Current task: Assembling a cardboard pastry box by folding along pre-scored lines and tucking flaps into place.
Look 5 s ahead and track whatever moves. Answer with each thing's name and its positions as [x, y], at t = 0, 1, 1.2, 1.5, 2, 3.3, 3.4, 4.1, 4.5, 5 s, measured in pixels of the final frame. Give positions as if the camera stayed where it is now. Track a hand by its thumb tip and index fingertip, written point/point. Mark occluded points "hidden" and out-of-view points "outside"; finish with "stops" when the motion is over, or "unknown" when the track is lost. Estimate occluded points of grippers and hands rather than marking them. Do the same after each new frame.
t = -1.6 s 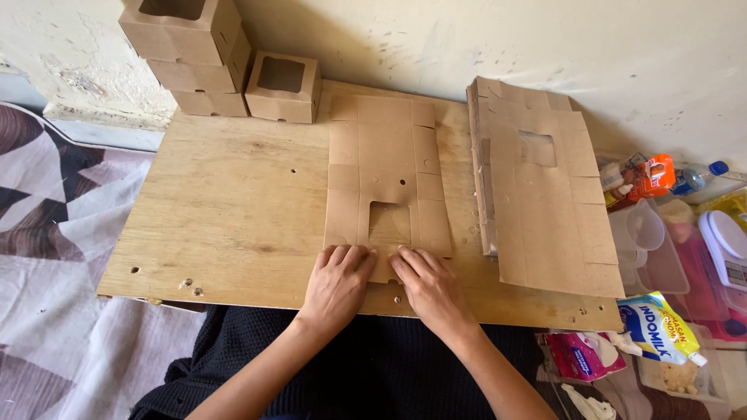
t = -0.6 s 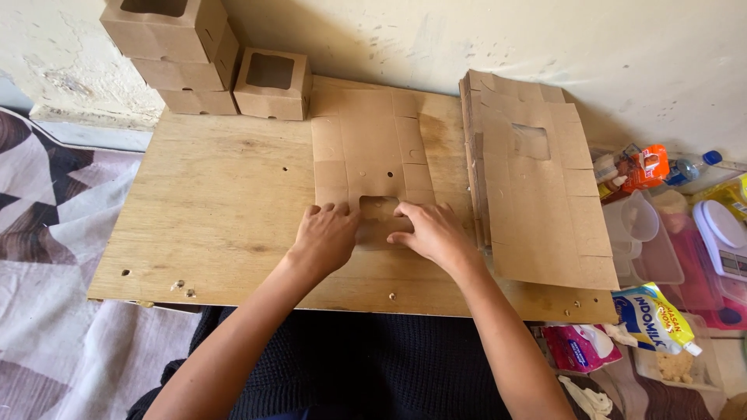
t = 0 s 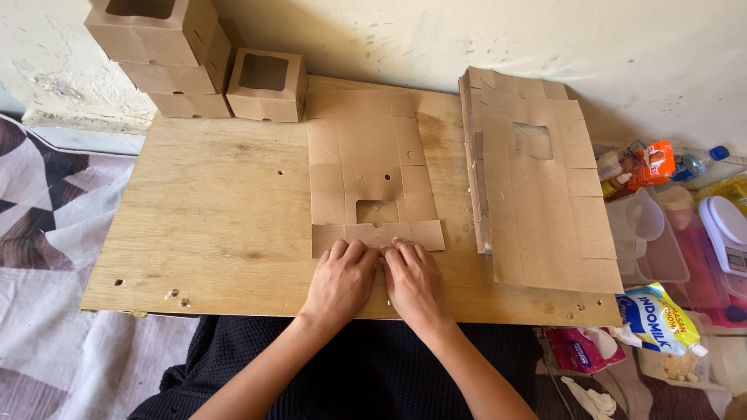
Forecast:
flat brown cardboard box blank with window: [370, 171] [371, 170] [365, 166] [373, 168] [375, 168] [372, 168] [373, 167] [378, 175] [371, 179] [373, 206]
left hand: [372, 264]/[372, 259] [360, 270]/[357, 252] [369, 262]/[355, 254] [363, 264]/[358, 254] [372, 264]/[358, 255] [355, 264]/[355, 245] [353, 265]/[355, 245] [309, 278]/[300, 242] [312, 276]/[308, 265] [304, 309]/[305, 292]
right hand: [382, 259]/[384, 252] [401, 253]/[403, 249] [373, 255]/[392, 247] [399, 256]/[406, 241] [380, 267]/[378, 242] [420, 258]/[422, 242] [427, 258]/[432, 243] [439, 258]/[441, 250] [436, 268]/[457, 234] [439, 253]/[434, 244]

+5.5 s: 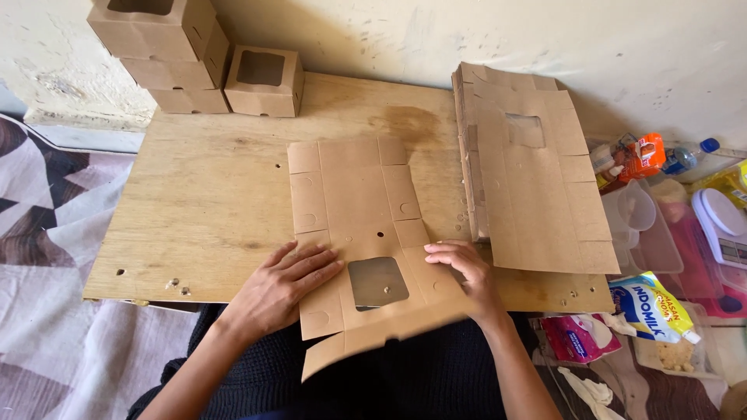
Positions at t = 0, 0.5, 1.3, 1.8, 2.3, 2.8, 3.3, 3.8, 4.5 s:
flat brown cardboard box blank with window: [364, 231] [364, 236] [370, 217] [367, 220] [362, 217] [358, 214] [354, 213] [356, 212] [362, 213]
left hand: [306, 280]/[343, 261] [326, 290]/[343, 270] [359, 277]/[375, 266] [350, 290]/[381, 263] [353, 262]/[324, 243] [329, 257]/[293, 201] [365, 284]/[367, 263] [362, 276]/[371, 267] [373, 283]/[371, 261]
right hand: [423, 280]/[426, 261] [417, 301]/[403, 267] [422, 227]/[425, 213] [422, 229]/[430, 227] [417, 227]/[433, 208] [371, 273]/[370, 256] [372, 275]/[370, 255] [373, 267]/[373, 257] [371, 266]/[372, 260]

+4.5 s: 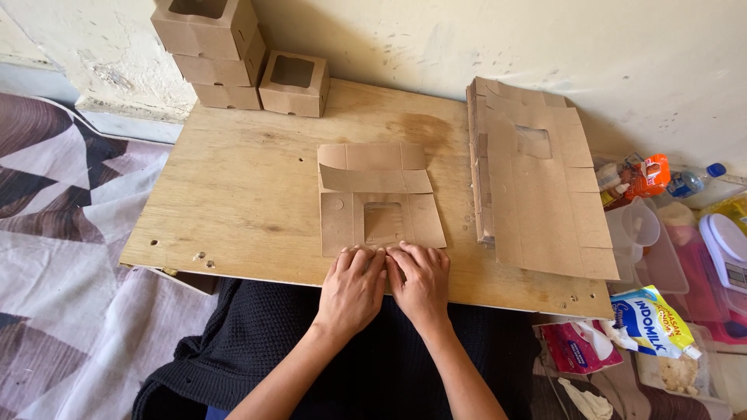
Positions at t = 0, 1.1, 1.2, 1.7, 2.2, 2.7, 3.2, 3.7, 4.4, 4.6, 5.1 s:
flat brown cardboard box blank with window: [379, 207] [386, 205] [386, 203] [388, 201] [388, 203] [391, 199] [388, 202] [391, 198] stops
left hand: [386, 272]/[386, 252] [379, 267]/[382, 257] [380, 268]/[383, 254] [377, 269]/[380, 247] [382, 271]/[373, 245] [382, 270]/[377, 243] [384, 269]/[379, 254] [381, 264]/[381, 249] [343, 207]/[318, 187] [346, 210]/[343, 202] [301, 141]/[299, 128]
right hand: [385, 257]/[387, 251] [388, 263]/[393, 253] [389, 262]/[395, 251] [393, 258]/[401, 243] [391, 260]/[403, 247] [397, 263]/[402, 246] [388, 265]/[394, 258] [389, 262]/[395, 254] [399, 270]/[401, 248] [418, 263]/[438, 233] [429, 258]/[466, 224]

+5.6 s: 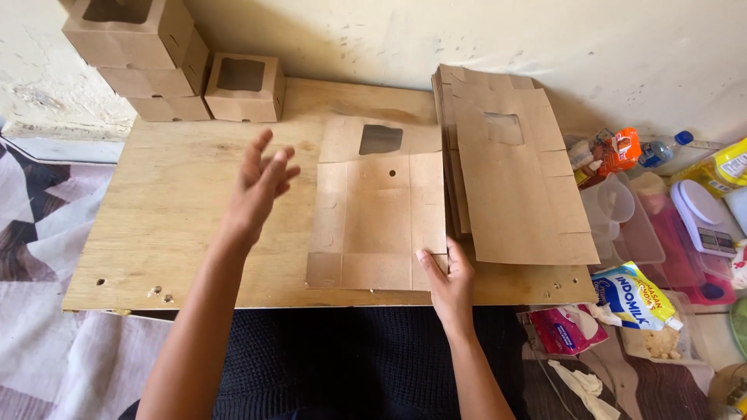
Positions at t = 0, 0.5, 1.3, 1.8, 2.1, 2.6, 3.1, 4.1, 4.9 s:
flat brown cardboard box blank with window: [378, 190] [368, 196] [368, 160] [348, 219] [354, 201] [352, 199] [363, 199] [363, 178] [364, 178]
left hand: [282, 157]/[267, 132] [294, 289]/[282, 257] [349, 320]/[389, 282] [402, 336]/[414, 314] [367, 328]/[395, 297] [295, 307]/[289, 277] [279, 291]/[271, 256] [325, 270]/[324, 237] [360, 273]/[365, 256]
right hand: [420, 256]/[435, 234] [414, 252]/[439, 223] [420, 267]/[428, 232] [415, 254]/[418, 222] [413, 241]/[441, 209] [388, 306]/[378, 280] [395, 332]/[401, 278] [368, 277]/[379, 242] [367, 280]/[380, 242]

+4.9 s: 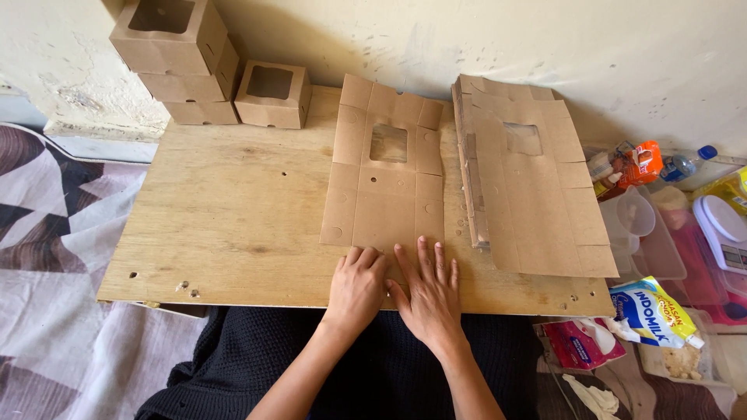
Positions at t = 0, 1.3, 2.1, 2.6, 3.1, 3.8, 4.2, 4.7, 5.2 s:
left hand: [381, 276]/[386, 259] [378, 269]/[401, 246] [383, 270]/[402, 247] [383, 277]/[402, 250] [385, 273]/[397, 236] [381, 261]/[392, 260] [312, 237]/[314, 211] [300, 227]/[299, 205] [341, 230]/[355, 210]
right hand: [387, 283]/[401, 246] [468, 310]/[461, 274] [493, 296]/[490, 271] [445, 275]/[439, 252] [393, 291]/[390, 273] [384, 251]/[381, 222] [362, 265]/[370, 233] stops

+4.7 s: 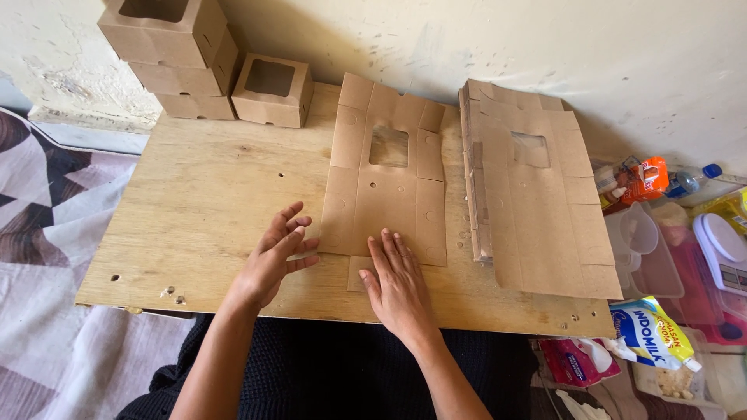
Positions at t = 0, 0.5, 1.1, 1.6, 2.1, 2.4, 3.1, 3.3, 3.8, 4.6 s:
left hand: [299, 229]/[299, 205] [342, 234]/[357, 214] [366, 244]/[387, 210] [362, 239]/[383, 210] [359, 230]/[369, 217] [358, 229]/[368, 218] [386, 231]/[370, 214] [385, 243]/[388, 212] [403, 252]/[385, 219] [395, 260]/[379, 218]
right hand: [363, 273]/[371, 241] [364, 271]/[373, 242] [371, 275]/[387, 238] [367, 272]/[384, 238] [366, 272]/[384, 239] [367, 272]/[384, 239] [374, 276]/[392, 230] [386, 277]/[394, 228] [406, 269]/[414, 227] [480, 312]/[472, 280]

